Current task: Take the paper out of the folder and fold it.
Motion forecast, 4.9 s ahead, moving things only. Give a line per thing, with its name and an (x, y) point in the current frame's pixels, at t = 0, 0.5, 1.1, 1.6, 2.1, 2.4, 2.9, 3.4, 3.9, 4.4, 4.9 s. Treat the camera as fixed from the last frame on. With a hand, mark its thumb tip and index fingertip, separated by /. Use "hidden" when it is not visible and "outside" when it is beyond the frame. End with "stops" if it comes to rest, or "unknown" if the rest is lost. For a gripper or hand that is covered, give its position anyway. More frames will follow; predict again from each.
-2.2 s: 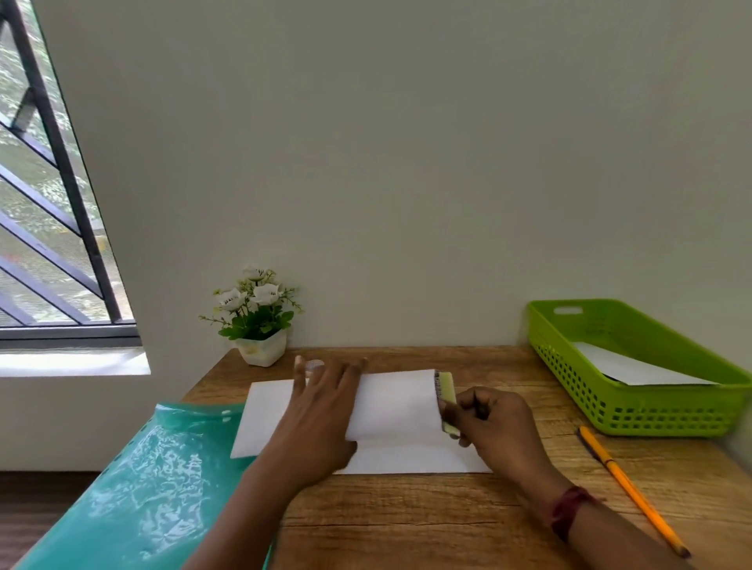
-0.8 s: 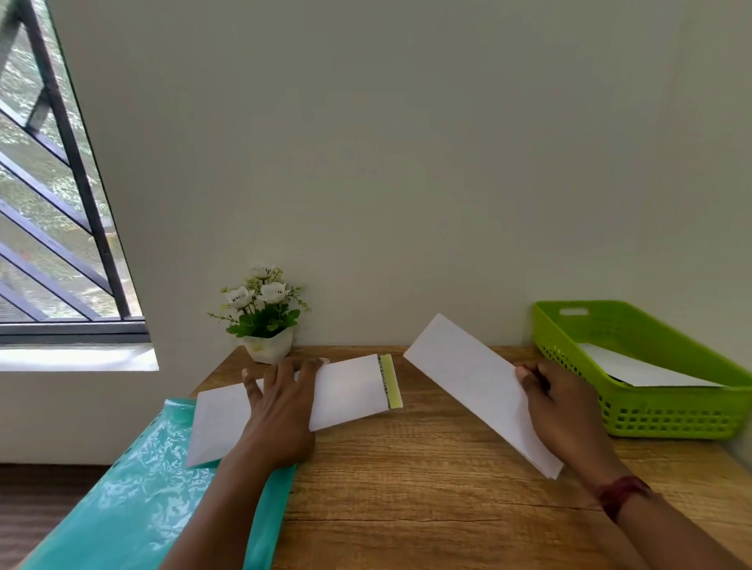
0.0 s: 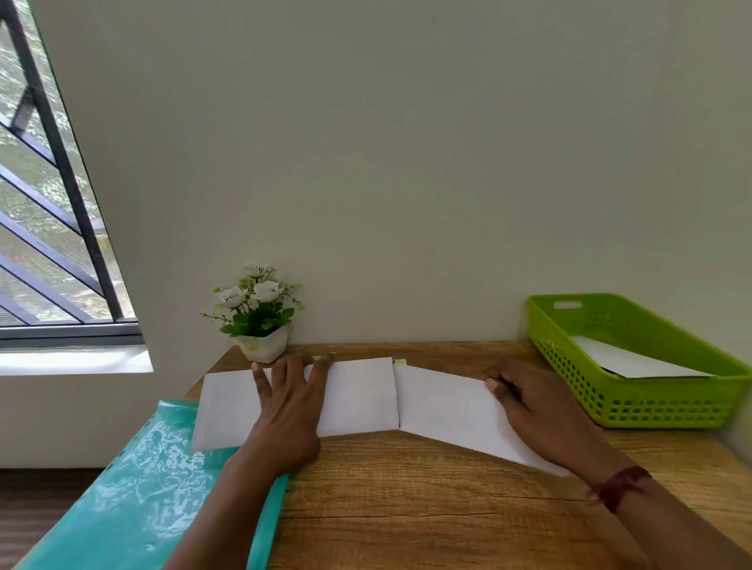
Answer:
white envelope: (298, 402) (339, 412) (335, 408) (359, 409) (367, 409) (399, 414) (444, 458) (449, 489) (464, 493) (427, 465) (419, 409)
folded white paper: (468, 411) (459, 419) (461, 384) hidden hidden hidden hidden hidden hidden hidden hidden
left hand: (318, 427)/(328, 347) (356, 433)/(374, 357) (375, 433)/(362, 347) (392, 441)/(380, 352) (413, 438)/(389, 345) (437, 424)/(397, 333) (425, 377)/(407, 353) (416, 387)/(420, 396) (430, 405)/(425, 412) (359, 374)/(351, 378) (327, 349)/(330, 354)
right hand: (491, 383)/(494, 397) (472, 384)/(461, 381) (496, 378)/(502, 363) (490, 363)/(447, 385) (446, 398)/(444, 387) (462, 362)/(480, 327) (456, 377)/(460, 358) (443, 388)/(439, 395) (455, 390)/(452, 379) (417, 422)/(419, 412) (447, 435)/(457, 417)

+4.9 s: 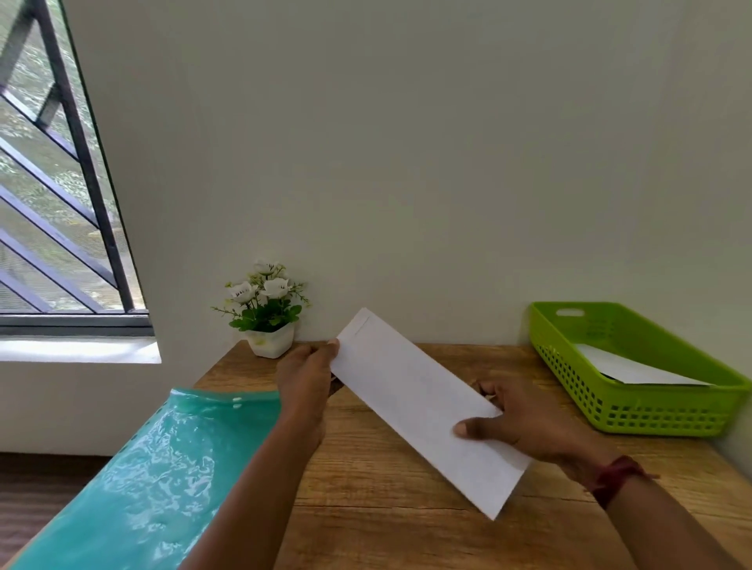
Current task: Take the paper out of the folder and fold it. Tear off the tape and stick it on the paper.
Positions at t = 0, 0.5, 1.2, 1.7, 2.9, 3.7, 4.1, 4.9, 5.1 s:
white envelope: (423, 405) (407, 381) (422, 430) (430, 430) stops
small patterned tape roll: (321, 363) (321, 363) (321, 363) (321, 363) (321, 363) (330, 361) (331, 360) (421, 381) (425, 388)
left hand: (336, 344)/(338, 350) (342, 372)/(346, 368) (361, 418)/(362, 414) (422, 441)/(419, 398) (414, 438)/(384, 397) (326, 366)/(323, 356) (329, 364)/(319, 369) (420, 387)/(421, 393) (427, 396)/(432, 399)
right hand: (449, 430)/(460, 414) (473, 399)/(476, 393) (437, 447)/(444, 404) (422, 434)/(423, 394) (450, 425)/(466, 395) (456, 385)/(456, 376) (450, 387)/(450, 380) (431, 401)/(431, 379) (428, 405)/(430, 369)

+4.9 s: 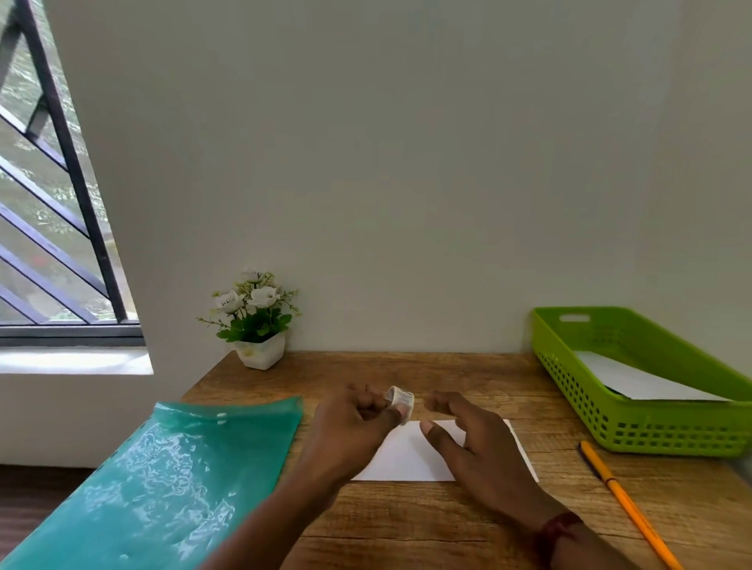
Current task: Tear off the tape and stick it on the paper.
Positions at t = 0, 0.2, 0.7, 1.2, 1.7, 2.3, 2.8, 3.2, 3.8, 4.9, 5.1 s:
left hand: (406, 405)/(407, 411) (413, 414)/(418, 418) (416, 412)/(425, 410) (417, 420)/(424, 416) (422, 422)/(428, 412) (420, 419)/(425, 407) (416, 424)/(416, 409) (415, 425)/(417, 411) (414, 426)/(416, 412) (417, 421)/(417, 416) (416, 418)/(420, 413)
right hand: (418, 420)/(420, 394) (414, 425)/(417, 384) (420, 415)/(418, 379) (412, 426)/(420, 377) (426, 410)/(422, 385) (424, 411)/(424, 396) (420, 413)/(422, 405) (420, 412)/(422, 404) (418, 414)/(421, 412) (423, 413)/(421, 412) (421, 406)/(423, 392)

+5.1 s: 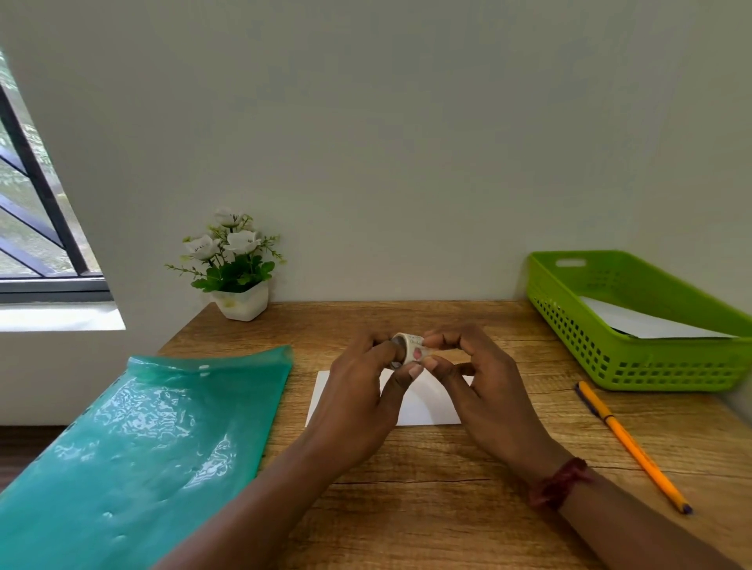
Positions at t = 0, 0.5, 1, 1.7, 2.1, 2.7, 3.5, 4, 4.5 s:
small patterned tape roll: (408, 350) (410, 350) (406, 352) (413, 363) (405, 365) (402, 362) (393, 353) (347, 316) (287, 325)
piece of patterned tape: hidden hidden hidden hidden (426, 355) (421, 355) (441, 344) (460, 340) (493, 343)
left hand: (419, 363)/(422, 358) (419, 359)/(413, 367) (408, 356)/(407, 369) (417, 364)/(409, 377) (400, 353)/(408, 371) (389, 348)/(403, 363) (375, 343)/(393, 352) (345, 315)/(351, 312) (285, 327)/(280, 329)
right hand: (425, 350)/(426, 336) (429, 347)/(429, 343) (425, 353)/(423, 348) (429, 354)/(426, 352) (433, 350)/(431, 346) (430, 352)/(429, 342) (444, 340)/(445, 336) (467, 334)/(464, 325) (491, 333)/(488, 323)

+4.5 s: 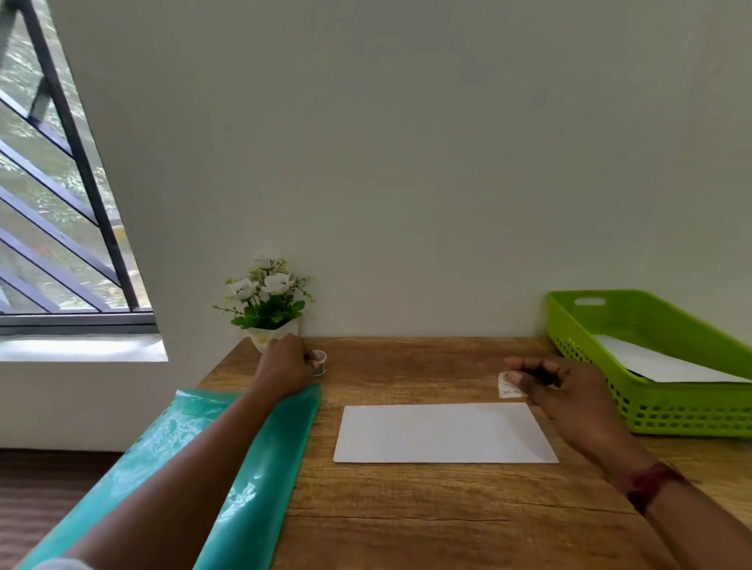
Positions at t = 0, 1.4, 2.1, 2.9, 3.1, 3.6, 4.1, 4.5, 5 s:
piece of patterned tape: (510, 384) (519, 412) stops
left hand: (314, 362)/(309, 365) (510, 408)/(507, 398) (517, 426)/(513, 394) (516, 426)/(512, 396) (517, 427)/(512, 397) (516, 428)/(511, 396) (514, 426)/(511, 396) (516, 424)/(524, 410) (519, 424)/(525, 409)
right hand: (509, 374)/(505, 365) (521, 397)/(516, 393) (520, 403)/(516, 402) (517, 404)/(514, 402) (519, 405)/(514, 404) (534, 409)/(519, 409) (536, 407)/(516, 401) (541, 416)/(523, 414) (540, 415)/(519, 415)

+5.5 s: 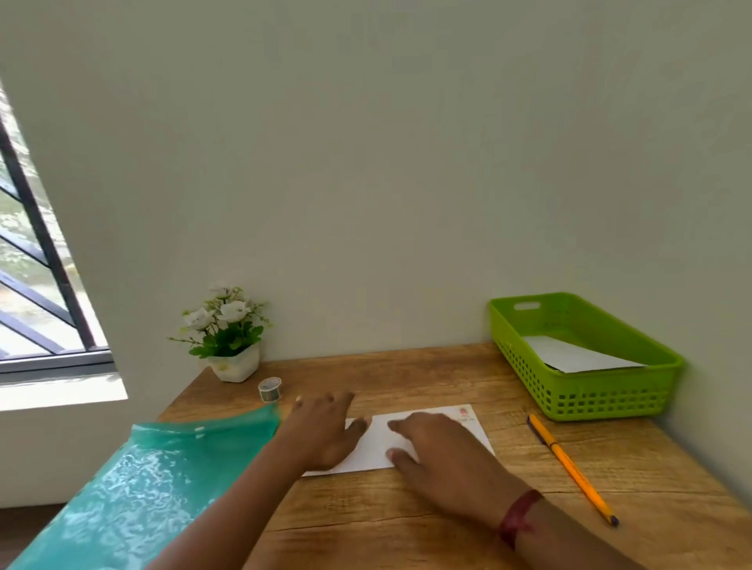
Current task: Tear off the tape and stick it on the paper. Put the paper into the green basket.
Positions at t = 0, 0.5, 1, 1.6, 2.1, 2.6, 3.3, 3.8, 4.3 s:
white envelope: (380, 440) (380, 449) (379, 445) (384, 390) (488, 333) (560, 321) (569, 324) (572, 344) (570, 350)
piece of patterned tape: (464, 414) (464, 414) (464, 414) (351, 328) (451, 268) (503, 283) hidden hidden hidden
left hand: (368, 414)/(355, 392) (366, 437)/(339, 433) (367, 436)/(346, 446) (365, 379)/(355, 386) (514, 382)/(492, 369) (632, 382)/(556, 334) (618, 363)/(558, 344) (611, 359)/(560, 352) (602, 366)/(567, 370)
right hand: (390, 440)/(385, 408) (371, 462)/(381, 456) (381, 454)/(377, 440) (424, 408)/(408, 432) (540, 352)/(547, 391) (614, 322)/(641, 357) (613, 321)/(632, 346) (598, 337)/(615, 346) (603, 322)/(630, 343)

